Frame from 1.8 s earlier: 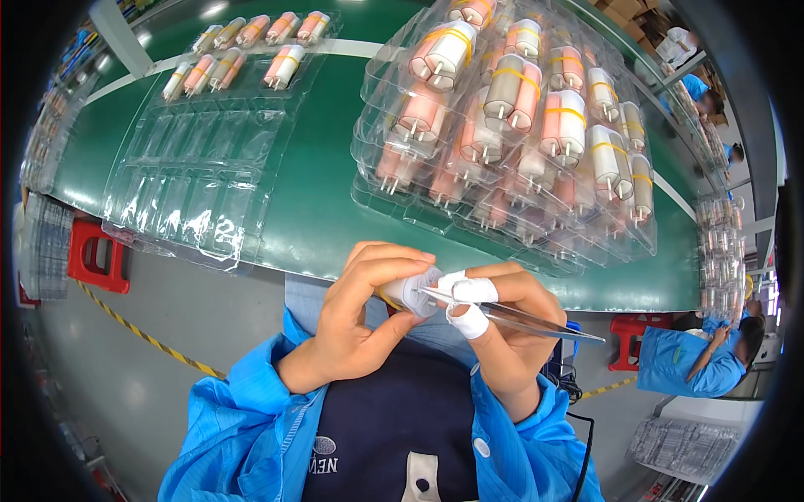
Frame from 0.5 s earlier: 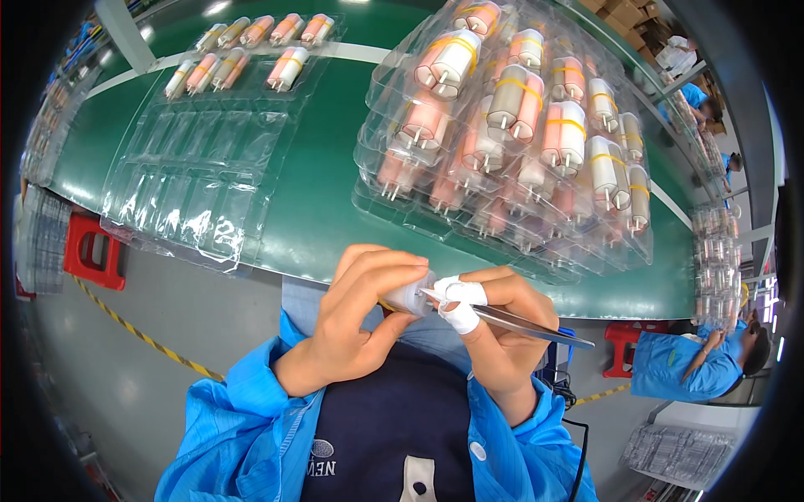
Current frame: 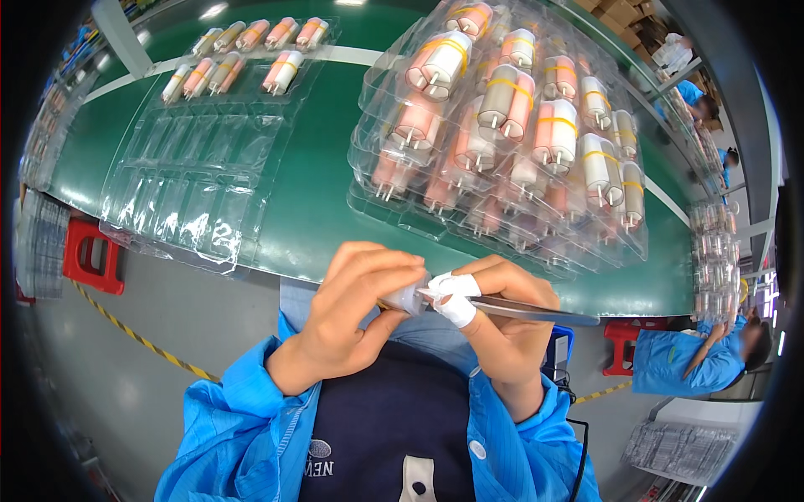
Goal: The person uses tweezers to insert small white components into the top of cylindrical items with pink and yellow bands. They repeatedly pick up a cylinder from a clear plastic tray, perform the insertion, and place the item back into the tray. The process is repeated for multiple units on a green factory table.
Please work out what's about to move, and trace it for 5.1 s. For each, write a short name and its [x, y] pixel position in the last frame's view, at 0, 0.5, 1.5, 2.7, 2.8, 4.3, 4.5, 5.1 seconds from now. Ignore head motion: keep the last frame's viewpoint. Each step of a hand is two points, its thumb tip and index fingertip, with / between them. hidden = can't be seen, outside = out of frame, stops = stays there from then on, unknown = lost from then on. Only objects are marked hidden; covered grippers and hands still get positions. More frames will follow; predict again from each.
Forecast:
metal tweezers with white tips: [506, 307] [504, 309] [513, 291] [503, 315] [503, 315] [509, 310] [508, 310] [507, 303]

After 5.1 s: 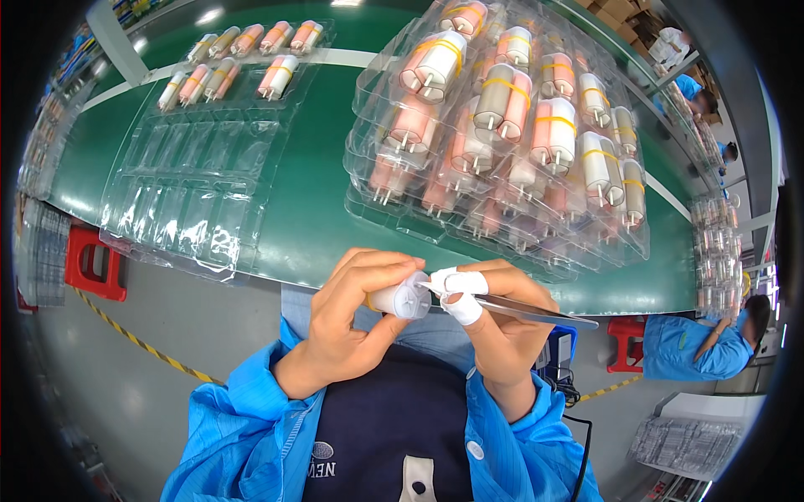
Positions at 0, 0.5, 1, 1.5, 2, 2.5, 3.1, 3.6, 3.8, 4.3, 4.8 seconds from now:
metal tweezers with white tips: [506, 306] [512, 292] [516, 288] [519, 294] [525, 303] [515, 321] [509, 315] [510, 318] [511, 313] [510, 300] [522, 302]
left hand: [411, 308]/[410, 268] [399, 313]/[422, 287] [418, 322]/[412, 265] [420, 320]/[405, 251] [413, 319]/[414, 264] [409, 307]/[417, 267] [405, 304]/[421, 266] [405, 305]/[422, 270] [408, 304]/[424, 266] [396, 297]/[424, 281] [408, 306]/[408, 263]
right hand: [447, 299]/[452, 284] [455, 299]/[450, 290] [470, 293]/[478, 268] [473, 298]/[481, 270] [480, 298]/[491, 276] [458, 316]/[466, 294] [456, 309]/[463, 291] [455, 311]/[463, 296] [457, 308]/[465, 291] [451, 309]/[448, 299] [474, 302]/[482, 279]

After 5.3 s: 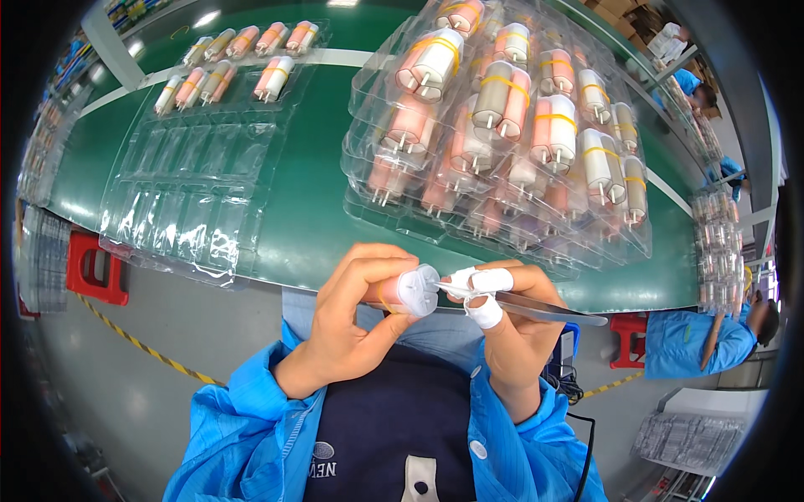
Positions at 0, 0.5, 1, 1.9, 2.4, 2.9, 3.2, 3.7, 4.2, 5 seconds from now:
metal tweezers with white tips: [520, 305] [517, 306] [515, 306] [514, 304] [523, 284] [529, 292] [520, 299] [511, 304] [509, 309] [508, 319]
left hand: [414, 313]/[408, 266] [409, 308]/[407, 275] [406, 304]/[409, 274] [397, 304]/[412, 273] [405, 304]/[431, 294] [414, 319]/[396, 258] [405, 316]/[402, 252] [406, 316]/[407, 249] [386, 307]/[412, 249] [409, 337]/[414, 259]
right hand: [467, 303]/[476, 283] [463, 303]/[473, 283] [462, 303]/[470, 284] [460, 299]/[465, 284] [465, 299]/[462, 291] [485, 303]/[488, 282] [474, 310]/[476, 290] [465, 319]/[467, 295] [462, 326]/[465, 304] [459, 335]/[462, 314]

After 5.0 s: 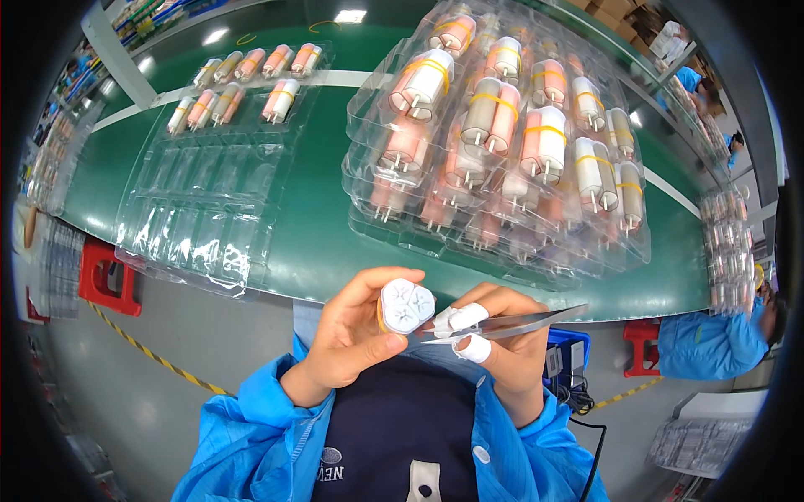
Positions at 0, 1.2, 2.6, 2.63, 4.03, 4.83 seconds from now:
metal tweezers with white tips: [504, 328] [505, 322] [545, 360] [580, 359] [631, 307] [626, 309]
yellow-banded bundle of pink, white and grey cylinders: [403, 307] [408, 321] [400, 304] [399, 303] outside [471, 18]
left hand: [408, 345]/[415, 271] [415, 338]/[414, 299] [418, 339]/[407, 275] [415, 336]/[404, 271] [468, 18]/outside [469, 22]/[455, 17]
right hand: [456, 343]/[459, 323] [452, 342]/[455, 322] [517, 374]/[516, 348] [557, 377]/[553, 350] [619, 288]/[620, 282] [609, 291]/[616, 284]

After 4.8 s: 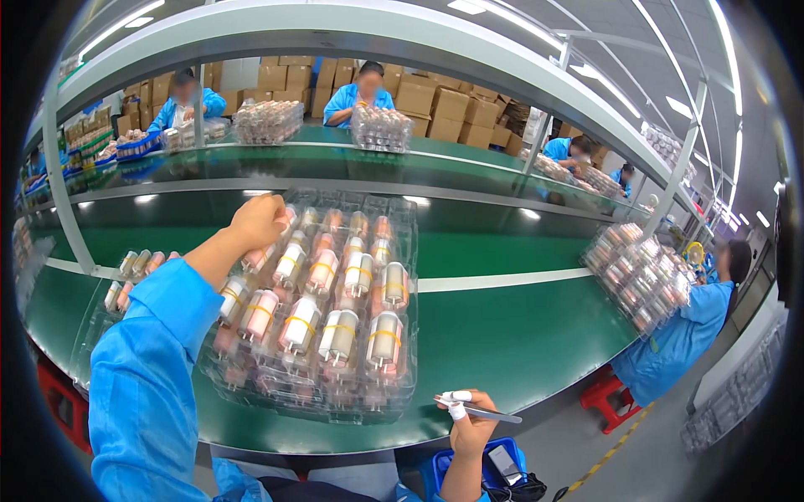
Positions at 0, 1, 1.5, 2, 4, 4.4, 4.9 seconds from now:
metal tweezers with white tips: [479, 412] [490, 398] [485, 393] [483, 396] [511, 401] [512, 392] [441, 434]
yellow-banded bundle of pink, white and grey cylinders: [284, 220] [263, 225] stops
right hand: [451, 404]/[459, 396] [476, 391]/[478, 384] [473, 388]/[476, 382] [469, 391]/[470, 385] [488, 391]/[492, 384] [492, 381]/[493, 372] [428, 432]/[439, 419]

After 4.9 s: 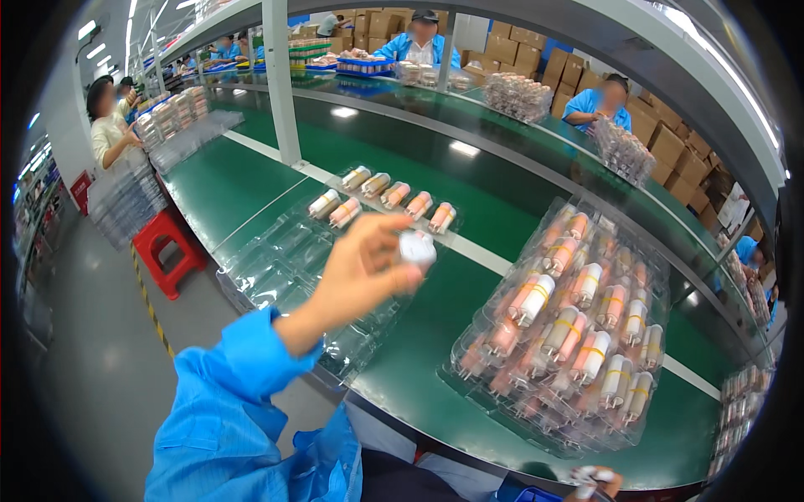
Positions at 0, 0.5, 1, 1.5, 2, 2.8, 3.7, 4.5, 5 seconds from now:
metal tweezers with white tips: [593, 486] [527, 460] [545, 463] [523, 476] [522, 472] [522, 469] [521, 466] [533, 457] [536, 454]
yellow-banded bundle of grey and pink cylinders: [411, 248] [459, 409] [456, 424] [452, 442] [453, 440] [453, 438] [453, 437] [438, 446] [436, 479]
left hand: [413, 275]/[410, 222] [456, 430]/[473, 390] [455, 447]/[474, 401] [455, 465]/[478, 427] [457, 461]/[481, 426] [457, 459]/[479, 422] [457, 458]/[478, 422] [445, 482]/[477, 428] outside/[488, 452]
right hand: [588, 480]/[599, 472] [504, 450]/[515, 445] [519, 456]/[533, 445] [479, 470]/[495, 455] [482, 462]/[493, 449] [486, 459]/[496, 447] [484, 456]/[495, 444] [526, 456]/[521, 446] [520, 445]/[517, 438]

